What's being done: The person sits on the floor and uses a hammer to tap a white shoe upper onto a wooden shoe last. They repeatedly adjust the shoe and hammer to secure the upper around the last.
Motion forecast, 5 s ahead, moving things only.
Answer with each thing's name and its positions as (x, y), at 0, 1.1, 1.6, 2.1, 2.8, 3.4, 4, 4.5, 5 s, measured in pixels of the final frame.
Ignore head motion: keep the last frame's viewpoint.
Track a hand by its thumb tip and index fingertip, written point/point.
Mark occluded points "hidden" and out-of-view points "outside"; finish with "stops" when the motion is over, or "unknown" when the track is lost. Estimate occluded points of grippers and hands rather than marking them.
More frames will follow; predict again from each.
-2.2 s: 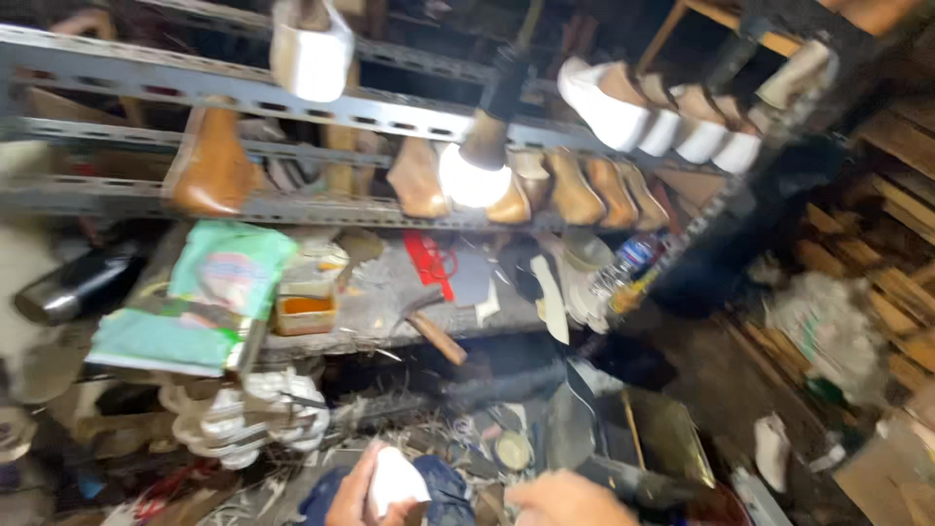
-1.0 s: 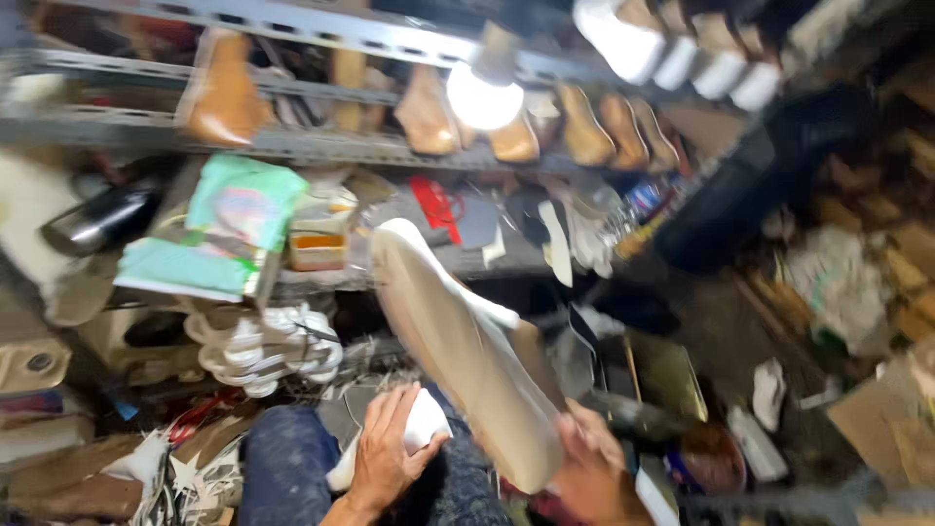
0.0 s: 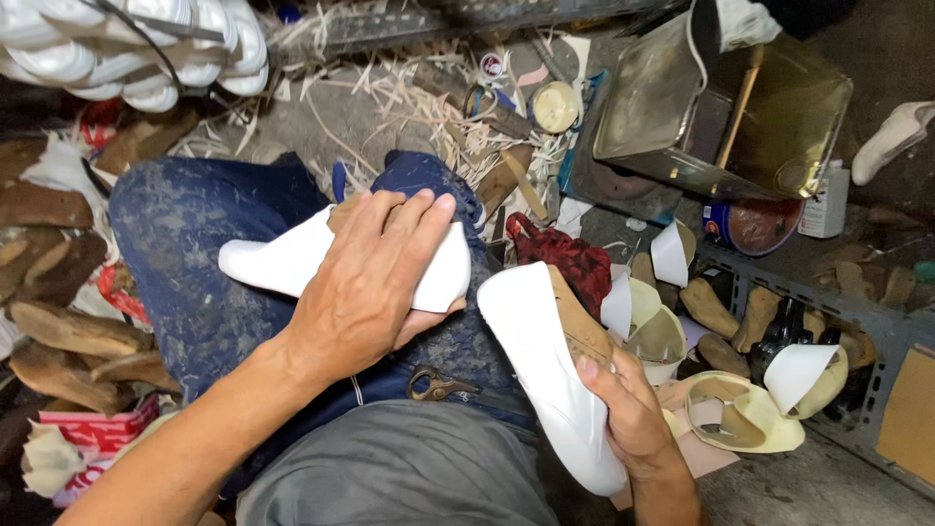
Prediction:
white shoe upper on wooden last, loose edges: (348, 257) (323, 270) (320, 281) (317, 277) (355, 304) (363, 317) (333, 323) (309, 400) (309, 291)
finished white shoe on wooden last: (555, 373) (548, 350) (538, 251) outside outside stops
wooden-handled hammer: outside outside outside outside outside (464, 268) (488, 205) outside outside
left hand: (466, 297)/(445, 204) (444, 301)/(426, 235) (395, 303)/(410, 298) (340, 281)/(290, 187) (353, 228)/(356, 194) (389, 263)/(358, 183) (361, 303)/(319, 201) (359, 447)/(183, 366) (399, 338)/(345, 214)
right hand: (582, 359)/(562, 331) (596, 343)/(572, 316) (592, 268)/(563, 255) outside outside (439, 254)/(450, 268) (422, 170)/(435, 161) outside (505, 263)/(498, 231)

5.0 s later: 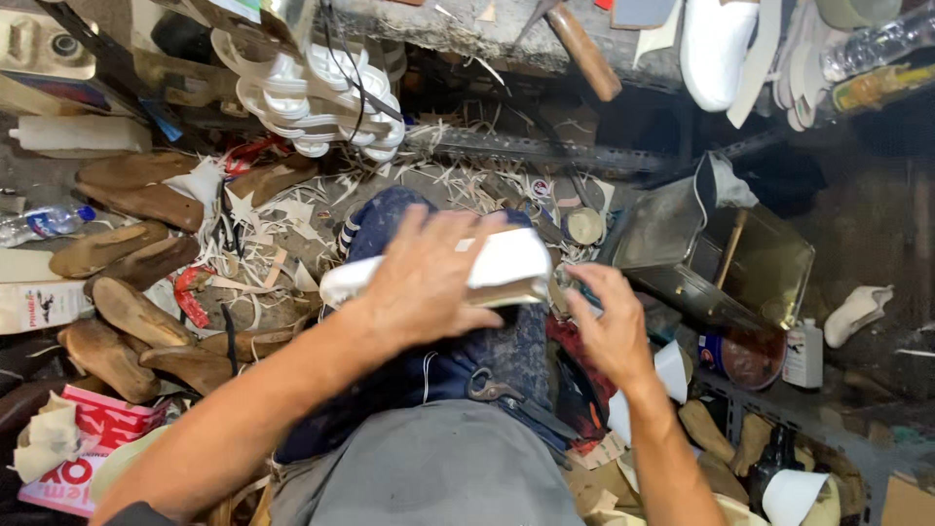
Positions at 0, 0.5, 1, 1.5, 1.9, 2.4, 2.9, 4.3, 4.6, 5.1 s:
white shoe upper on wooden last, loose edges: (446, 270) (447, 309) (447, 311) (443, 310) (443, 281) (437, 278) (428, 304) (436, 261) (438, 263) (445, 258)
dark metal lasting pliers: (514, 408) (514, 408) (514, 408) (514, 408) (514, 408) (563, 401) (549, 369) (439, 294) (437, 291) (448, 276)
left hand: (493, 324)/(492, 221) (443, 335)/(434, 294) (474, 340)/(441, 268) (473, 320)/(450, 281) (448, 280)/(436, 231) (440, 302)/(434, 278) (426, 339)/(415, 335) (444, 286)/(450, 252) (450, 289)/(455, 257) (453, 288)/(441, 226)
right hand: (572, 292)/(569, 270) (554, 321)/(558, 292) (500, 308)/(518, 257) (482, 312)/(501, 265) (532, 351)/(545, 333) (588, 407)/(532, 393) (585, 369)/(530, 368) (504, 335)/(504, 308) (503, 335)/(503, 312) (516, 339)/(508, 329)

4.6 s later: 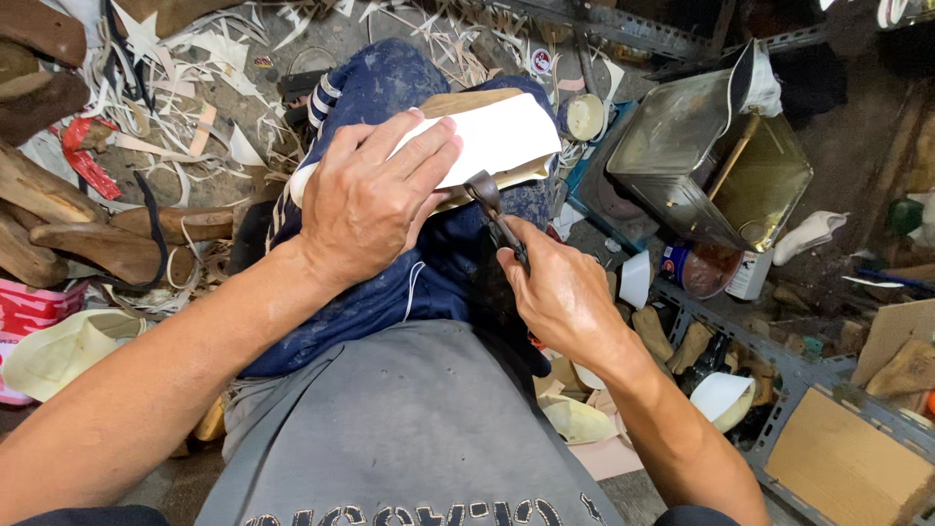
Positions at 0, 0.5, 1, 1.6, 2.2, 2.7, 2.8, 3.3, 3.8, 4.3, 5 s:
white shoe upper on wooden last, loose edges: (435, 150) (445, 144) (452, 135) (464, 136) (448, 165) (453, 143) (457, 140) (452, 151) (470, 152) (467, 165) (474, 161)
dark metal lasting pliers: (505, 234) (509, 221) (508, 209) (509, 213) (506, 238) (527, 236) (540, 228) (506, 216) (567, 217) (562, 217) (564, 241)
left hand: (448, 189)/(460, 145) (450, 186)/(446, 94) (455, 174)/(446, 71) (457, 170)/(455, 64) (468, 200)/(477, 107) (494, 153)/(484, 81) (492, 156)/(486, 89) (462, 172)/(480, 82) (466, 185)/(517, 105) (474, 193)/(523, 122) (482, 198)/(518, 112)
right hand: (509, 252)/(508, 222) (521, 257)/(510, 241) (518, 250)/(514, 231) (508, 226)/(511, 221) (515, 261)/(525, 251) (523, 261)/(528, 247) (518, 262)/(544, 195) (513, 236)/(527, 197) (566, 240)/(574, 207) (559, 241)/(571, 226) (562, 270)/(561, 231)

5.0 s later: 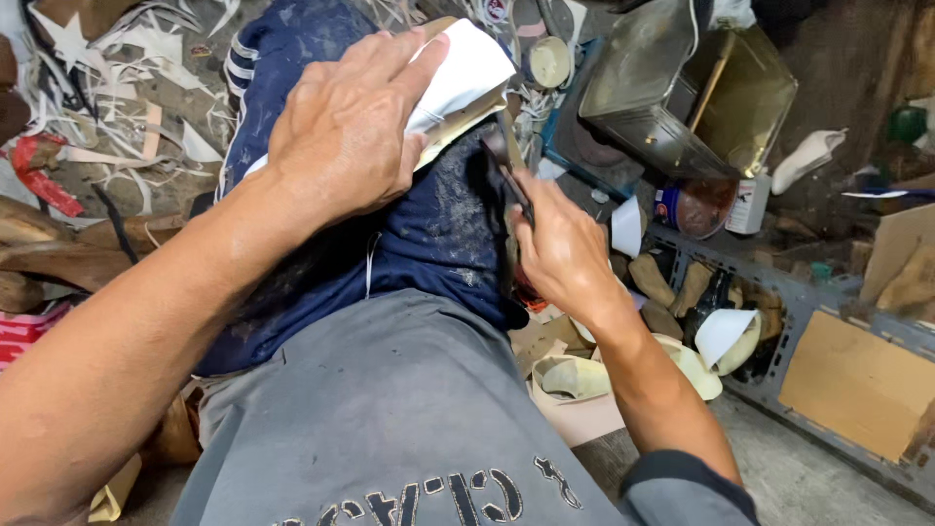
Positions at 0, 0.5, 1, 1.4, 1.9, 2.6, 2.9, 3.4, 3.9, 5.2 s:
white shoe upper on wooden last, loose edges: (402, 105) (398, 116) (390, 112) (373, 95) (382, 104) (383, 106) (380, 120) (389, 102) (379, 104) (374, 107)
dark metal lasting pliers: (513, 178) (495, 157) (502, 162) (494, 162) (510, 143) (501, 150) (510, 148) (501, 128) (509, 107) (547, 214)
left hand: (419, 146)/(439, 41) (418, 151)/(448, 53) (412, 144)/(442, 45) (445, 101)/(425, 13) (444, 109)/(451, 24) (443, 122)/(450, 35) (471, 105)/(455, 27) (445, 59)/(443, 1) (427, 96)/outside (361, 163)/(316, 24)
right hand: (520, 212)/(515, 172) (516, 195)/(520, 163) (526, 196)/(513, 155) (517, 195)/(508, 162) (510, 175)/(512, 127) (525, 180)/(516, 144) (531, 182)/(520, 147) (502, 166)/(543, 83) (493, 139)/(512, 81) (516, 238)/(517, 236)

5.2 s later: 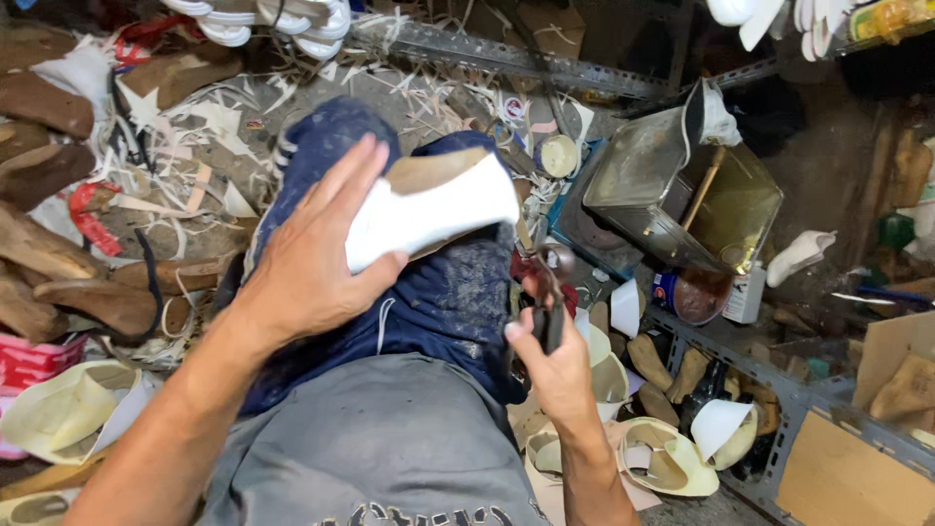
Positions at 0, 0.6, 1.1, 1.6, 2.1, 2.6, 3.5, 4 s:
white shoe upper on wooden last, loose edges: (409, 212) (371, 197) (370, 203) (368, 210) (385, 221) (388, 214) (415, 220) (413, 213)
dark metal lasting pliers: (548, 304) (454, 325) (419, 304) (436, 274) (412, 304) (429, 311) (439, 269) (443, 290)
left hand: (393, 255)/(372, 148) (358, 221)/(337, 169) (346, 242)/(345, 185) (354, 253)/(349, 200) (358, 261)/(347, 208) (359, 244)/(359, 198) (362, 242)/(361, 196) (389, 254)/(383, 196)
right hand: (519, 323)/(519, 320) (462, 319)/(431, 315) (417, 321)/(411, 295) (446, 294)/(446, 267) (412, 326)/(428, 338) (423, 333)/(430, 306) (450, 287)/(463, 269) (456, 308)/(468, 302)

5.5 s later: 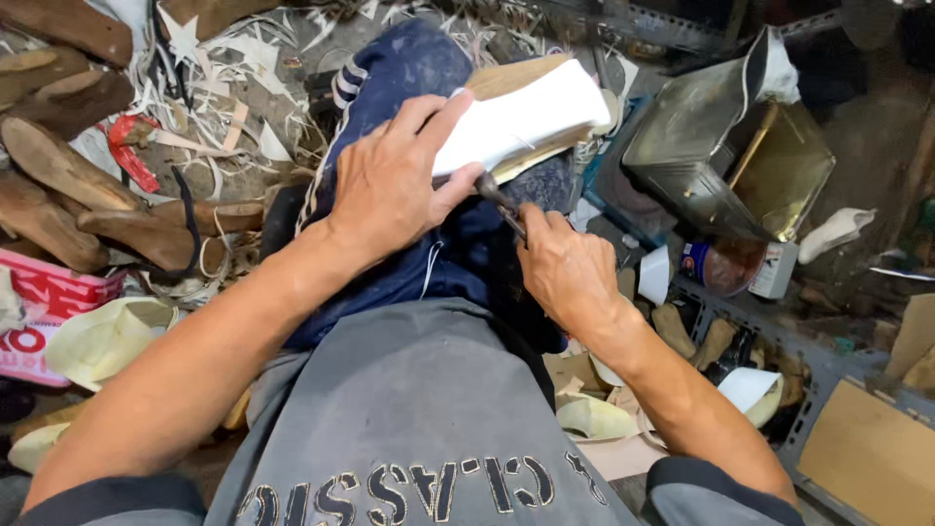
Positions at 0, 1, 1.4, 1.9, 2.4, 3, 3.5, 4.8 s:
white shoe upper on wooden last, loose edges: (489, 129) (487, 117) (487, 123) (500, 120) (502, 112) (484, 133) (486, 134) (499, 126)
wooden-handled hammer: hidden hidden hidden hidden hidden outside (591, 68) (571, 185)
dark metal lasting pliers: (510, 215) (532, 259) (528, 193) (521, 201) (539, 260) (525, 239) stops
left hand: (475, 173)/(465, 102) (456, 148)/(465, 101) (461, 159)/(468, 107) (466, 150)/(479, 106) (494, 150)/(479, 79) (472, 129)/(445, 126) (486, 139)/(458, 128) (523, 188)/(481, 116)
right hand: (526, 241)/(528, 216) (526, 286)/(518, 260) (542, 225)/(533, 202) (511, 223)/(517, 211) (531, 279)/(530, 255) outside (529, 54)/(527, 41) (526, 193)/(531, 187)

